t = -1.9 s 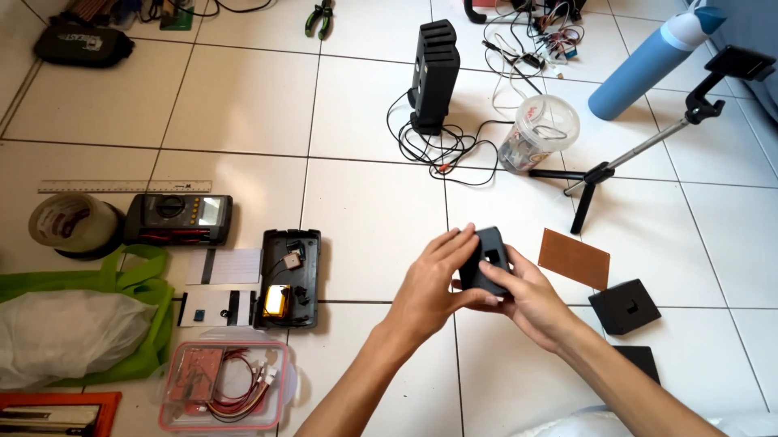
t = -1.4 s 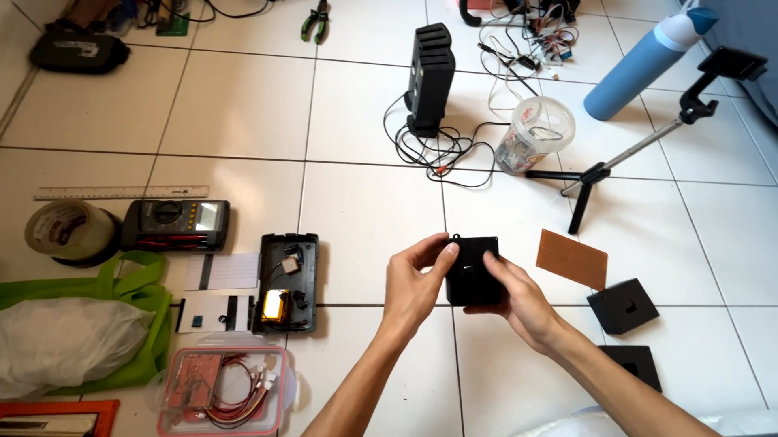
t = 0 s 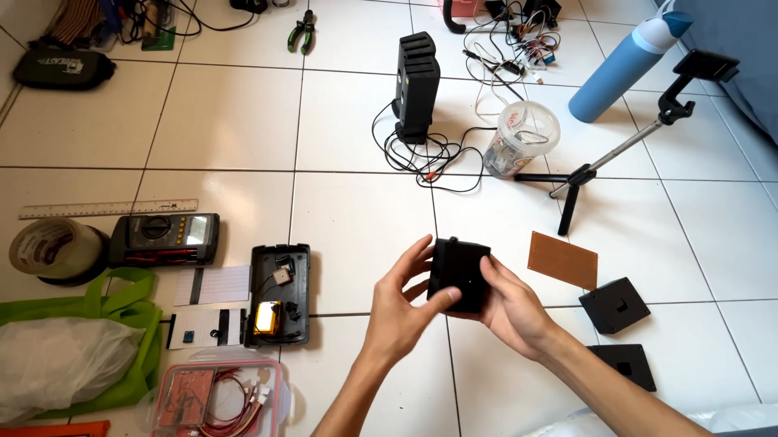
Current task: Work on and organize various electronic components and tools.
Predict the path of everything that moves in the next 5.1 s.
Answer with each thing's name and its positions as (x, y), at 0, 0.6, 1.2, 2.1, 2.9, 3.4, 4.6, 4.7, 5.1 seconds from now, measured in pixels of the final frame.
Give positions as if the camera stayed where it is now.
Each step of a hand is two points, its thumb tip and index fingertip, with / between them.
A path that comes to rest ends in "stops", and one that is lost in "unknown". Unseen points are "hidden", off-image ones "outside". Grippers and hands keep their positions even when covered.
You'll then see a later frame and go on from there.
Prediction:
black plastic enclosure: (459, 276) (463, 270) (467, 272) (444, 274) (448, 290) (386, 260) (259, 227) stops
left hand: (458, 294)/(431, 235) (470, 296)/(447, 248) (456, 286)/(447, 247) (425, 264)/(421, 248) (420, 267)/(421, 277) (391, 282)/(379, 234) (249, 250)/(251, 203) (252, 255)/(248, 184) (470, 275)/(475, 252)
right hand: (487, 256)/(456, 252) (491, 254)/(458, 247) (497, 265)/(474, 237) (466, 279)/(456, 252) (468, 273)/(451, 281) (411, 250)/(401, 229) (287, 236)/(283, 219) (304, 234)/(302, 218) (528, 313)/(520, 304)

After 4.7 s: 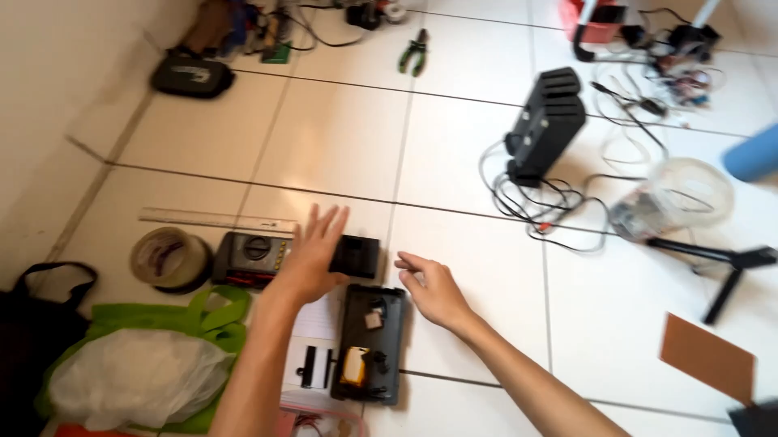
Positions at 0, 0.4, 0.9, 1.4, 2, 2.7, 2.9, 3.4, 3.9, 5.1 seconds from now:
black plastic enclosure: (355, 256) (355, 256) (355, 256) (355, 256) (355, 256) (358, 255) (355, 247) (346, 240) (351, 252) (361, 253)
black plastic enclosure: outside outside (777, 426) (603, 337) (394, 302) (423, 257) (415, 255) (376, 255) (363, 274) (361, 273)
left hand: (345, 285)/(352, 212) (599, 358)/(605, 329) outside/(668, 393) (559, 331)/(547, 301) (352, 306)/(329, 263) (335, 276)/(346, 223) (330, 266)/(341, 228) (334, 268)/(331, 219) (338, 277)/(339, 228) outside/(692, 408)
right hand: (402, 272)/(400, 252) (657, 409)/(644, 392) outside (596, 371)/(626, 312) (432, 290)/(417, 272) (451, 246)/(445, 241) (442, 245)/(438, 237) (382, 288)/(389, 238) (376, 290)/(377, 241) outside

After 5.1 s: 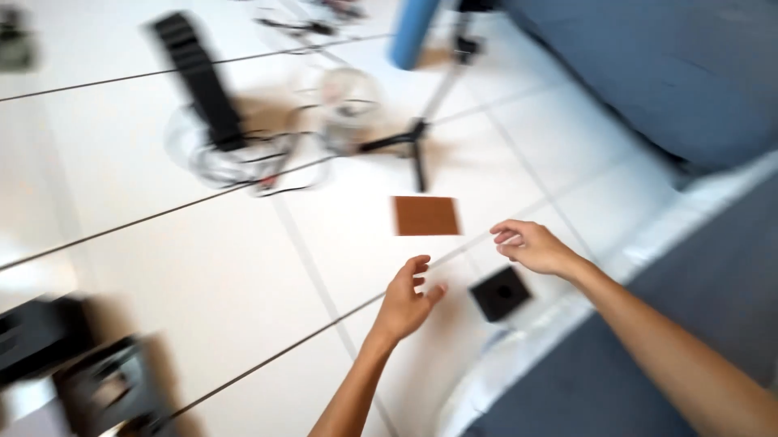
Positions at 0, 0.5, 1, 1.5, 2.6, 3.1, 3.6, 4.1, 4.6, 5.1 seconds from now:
black plastic enclosure: (34, 330) (34, 330) (34, 330) (40, 320) (22, 322) (16, 331) (19, 328) (4, 334) (15, 329) (18, 330)
black plastic enclosure: (55, 350) (55, 350) (55, 350) (71, 338) (51, 345) (48, 353) (52, 350) (37, 355) (46, 351) (49, 352)
black plastic enclosure: (501, 294) (474, 274) (198, 277) (104, 274) (35, 369) (37, 372) (49, 366) (35, 370) (50, 363) (55, 362)
left hand: (441, 280)/(430, 259) (460, 304)/(447, 257) (245, 289)/(164, 277) (50, 363)/outside (9, 369)/outside (37, 382)/outside (29, 379)/outside (27, 376)/outside (32, 376)/outside (23, 382)/outside
right hand: (501, 249)/(492, 234) (506, 284)/(485, 269) (244, 286)/(242, 238) (159, 250)/(144, 241) (77, 282)/(77, 270) (87, 363)/(59, 276) (99, 348)/(55, 278) (65, 360)/(15, 262) (67, 352)/(26, 268) (73, 356)/(42, 276)

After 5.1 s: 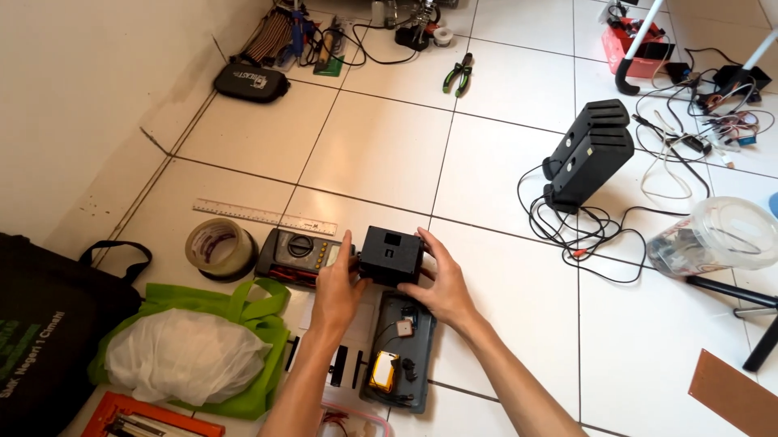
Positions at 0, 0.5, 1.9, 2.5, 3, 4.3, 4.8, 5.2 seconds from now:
copper perfboard: (735, 393) (735, 393) (622, 298) (362, 155) (362, 173) (335, 212) (327, 216) (327, 216)
clear plastic ruler: (265, 216) (265, 216) (265, 216) (265, 216) (265, 216) (181, 159) (202, 199) (259, 193)
left hand: (364, 280)/(348, 228) (363, 290)/(340, 242) (536, 283)/(529, 264) (290, 269)/(294, 260) (290, 233)/(292, 225) (161, 143)/(143, 148) (166, 221)/(149, 237) (205, 270)/(183, 274)
right hand: (398, 287)/(418, 227) (446, 292)/(471, 250) (652, 304)/(643, 288) (419, 165)/(411, 160) (406, 177)/(400, 177) (376, 209)/(381, 209) (381, 281)/(387, 211) (390, 278)/(413, 212)

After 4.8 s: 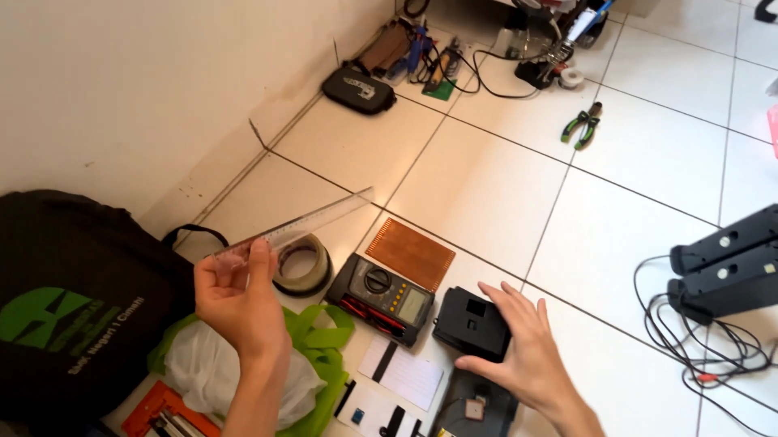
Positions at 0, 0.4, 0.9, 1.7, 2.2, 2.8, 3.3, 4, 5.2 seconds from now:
clear plastic ruler: (295, 226) (351, 228) (388, 319) (240, 365) (239, 388) (238, 391) (238, 391) hidden hidden
left hand: (258, 245)/(238, 259) (281, 302)/(258, 300) (325, 429)/(320, 412) (222, 405)/(195, 400) (226, 402)/(193, 376) (244, 417)/(199, 386) (203, 432)/(184, 410) outside outside
right hand: (461, 361)/(483, 280) (472, 360)/(517, 292) (366, 417)/(368, 369) (309, 395)/(299, 372) (309, 413)/(298, 390) (332, 393)/(324, 372) (398, 413)/(391, 393) outside outside

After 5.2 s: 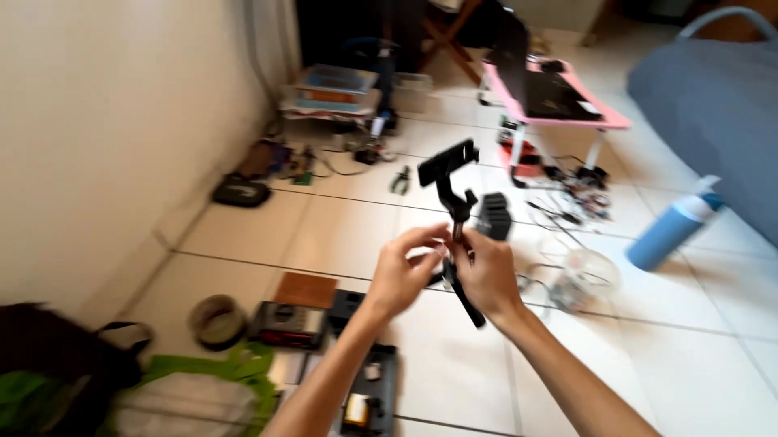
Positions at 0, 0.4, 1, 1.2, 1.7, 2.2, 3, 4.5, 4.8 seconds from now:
phone holder tripod: (458, 237) (302, 206) (239, 224) (235, 223) (234, 240) stops
clear plastic cup of parts: (581, 280) (581, 280) (581, 280) (581, 280) (581, 280) (581, 280) (559, 250) (146, 289) (133, 277)
left hand: (442, 251)/(448, 224) (208, 244)/(218, 235) (210, 264)/(211, 251) (211, 261)/(211, 249) (238, 259)/(241, 257) (438, 236)/(446, 239) (576, 291)/(523, 230) (176, 311)/(104, 285) (223, 274)/(217, 270)
right hand: (451, 240)/(451, 236) (293, 201)/(294, 203) (232, 219)/(234, 223) (228, 220)/(230, 224) (269, 227)/(269, 213) (506, 279)/(500, 280) (588, 265)/(587, 259) (194, 295)/(192, 277) (254, 252)/(246, 250)

